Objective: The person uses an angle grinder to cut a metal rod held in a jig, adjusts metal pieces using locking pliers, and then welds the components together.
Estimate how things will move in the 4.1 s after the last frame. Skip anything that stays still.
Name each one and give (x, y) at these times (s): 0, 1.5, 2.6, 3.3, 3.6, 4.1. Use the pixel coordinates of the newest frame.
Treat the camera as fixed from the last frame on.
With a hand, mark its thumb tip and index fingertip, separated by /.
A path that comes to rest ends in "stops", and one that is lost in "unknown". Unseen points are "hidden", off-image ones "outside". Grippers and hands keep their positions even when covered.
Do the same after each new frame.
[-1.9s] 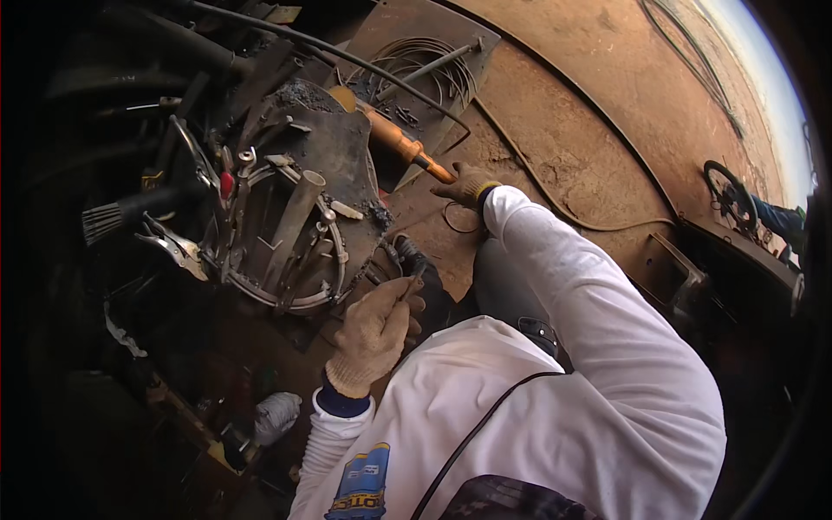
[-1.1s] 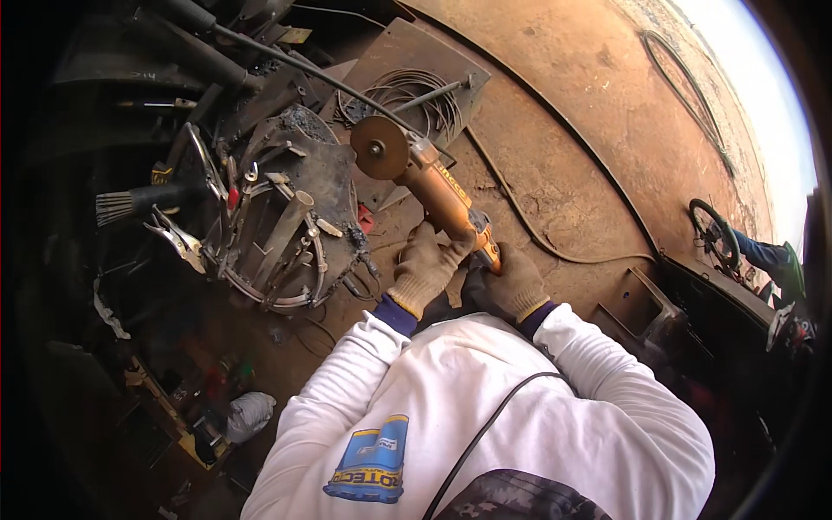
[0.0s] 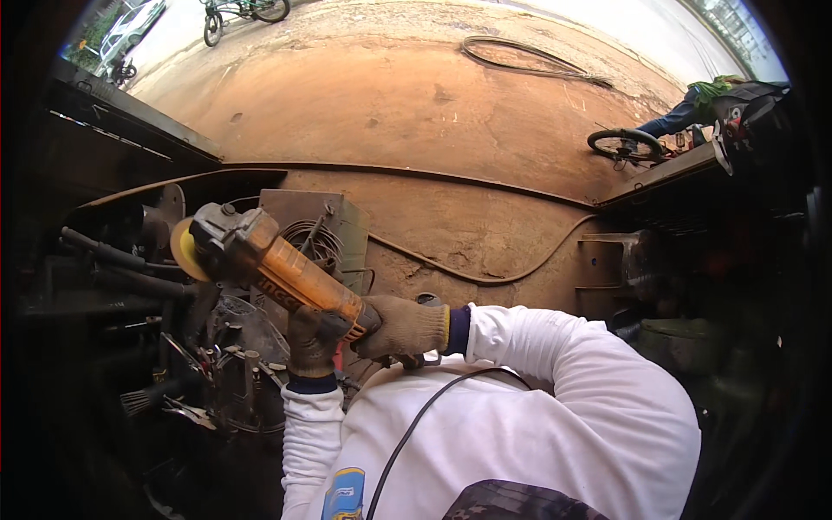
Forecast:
orange angle grinder: (276, 265) (296, 284) (307, 272) (295, 272) (286, 271) (314, 250)
left hand: (306, 312)/(314, 269) (327, 309)/(327, 278) (366, 300)/(350, 285) (354, 322)/(341, 308) (348, 308)/(336, 294) (286, 327)/(284, 328)
right hand: (359, 357)/(343, 332) (374, 345)/(356, 332) (305, 320)/(297, 270) (283, 310)/(281, 267) (280, 302)/(276, 261) (316, 272)/(309, 252)

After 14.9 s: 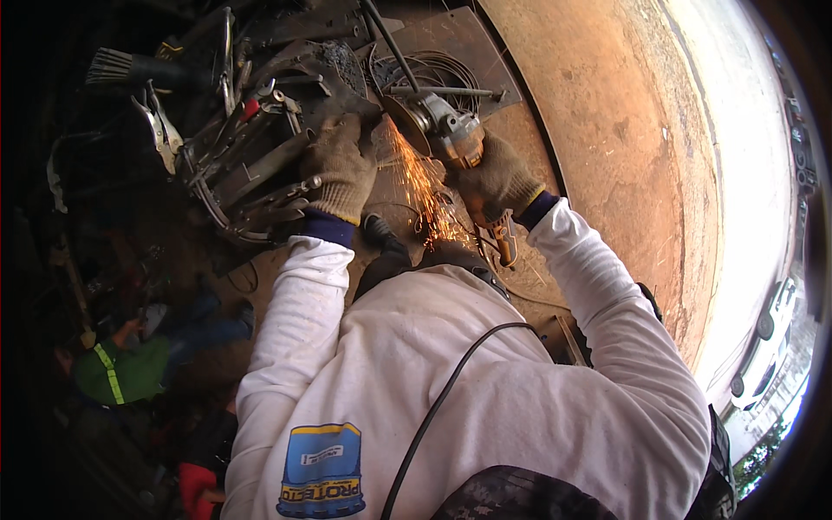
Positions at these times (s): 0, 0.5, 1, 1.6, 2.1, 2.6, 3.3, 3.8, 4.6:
left hand: (363, 132)/(358, 117) (363, 128)/(359, 118) (365, 131)/(359, 119) (363, 129)/(355, 119) (365, 131)/(361, 118) (364, 137)/(354, 124) (363, 137)/(353, 125) (369, 136)/(354, 127) (376, 129)/(371, 128)
right hand: (450, 176)/(456, 140) (447, 174)/(454, 135) (448, 176)/(455, 140) (447, 176)/(455, 137) (445, 172)/(454, 133) (449, 179)/(455, 141) (447, 177)/(455, 140) (448, 179)/(456, 144) (461, 182)/(471, 148)

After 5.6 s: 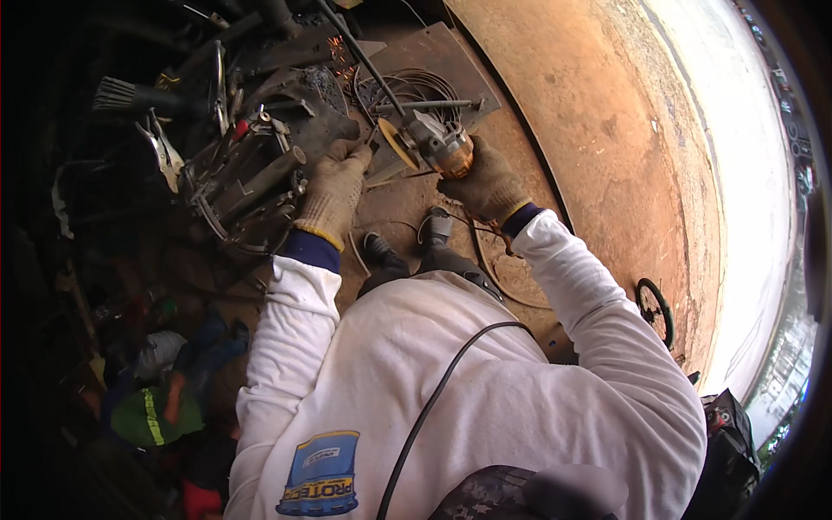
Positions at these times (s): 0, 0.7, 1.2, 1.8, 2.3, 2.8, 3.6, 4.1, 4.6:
orange angle grinder: (451, 156) (452, 161) (458, 160) (471, 165) (496, 160) (496, 188) (492, 182) (474, 188) (426, 234)
short curved metal rod: (372, 134) (371, 141) (379, 148) (389, 153) (412, 160) (408, 158) hidden hidden hidden
left hand: (366, 149)/(368, 151) (365, 152)/(361, 153) (369, 159)/(367, 153) (373, 166)/(373, 160) (400, 173)/(394, 168) (407, 167)/(396, 165) (393, 169)/(395, 164) (453, 240)/(461, 234) (413, 280)/(418, 279)
right hand: (444, 186)/(460, 146) (444, 190)/(458, 151) (454, 190)/(468, 148) (468, 194)/(480, 158) (473, 178)/(480, 149) (471, 205)/(481, 167) (465, 200)/(474, 167) (500, 152)/(475, 138) (455, 204)/(437, 194)

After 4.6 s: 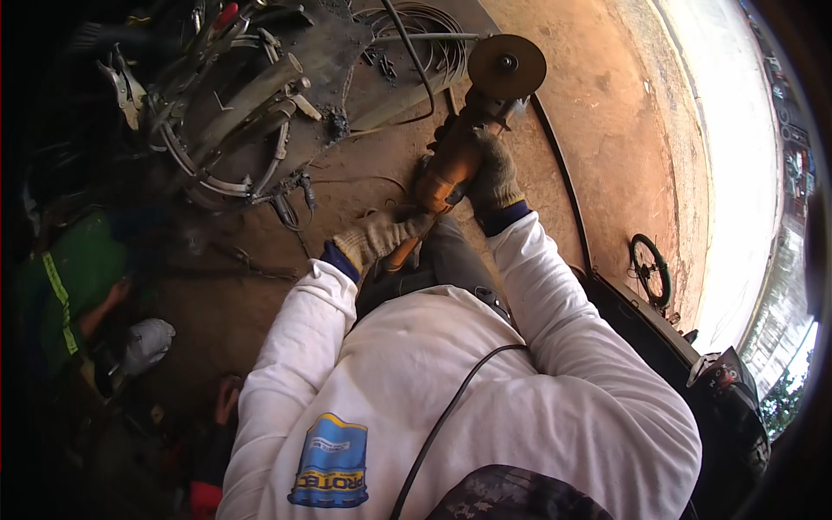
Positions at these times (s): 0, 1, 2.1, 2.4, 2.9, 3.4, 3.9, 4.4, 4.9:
orange angle grinder: (458, 153) (375, 150) (374, 100) (374, 142) (374, 142) (374, 142) (374, 142) (374, 142) hidden
short curved metal rod: hidden (303, 251) hidden hidden hidden (167, 213) (207, 192) (216, 186) (224, 179)
left hand: (425, 222)/(428, 223) (352, 250)/(332, 243) (328, 309)/(321, 305) (310, 291)/(306, 287) (246, 278)/(247, 268) (136, 213)/(127, 196) (180, 185)/(183, 171) (195, 177)/(196, 167) (203, 167)/(208, 160)
right hand: (476, 130)/(453, 121) (356, 129)/(371, 102) (391, 143)/(402, 125) (423, 214)/(426, 202) (432, 192)/(442, 175) (335, 196)/(348, 207) (250, 192)/(241, 200) (249, 190)/(234, 193) (261, 189)/(242, 190)

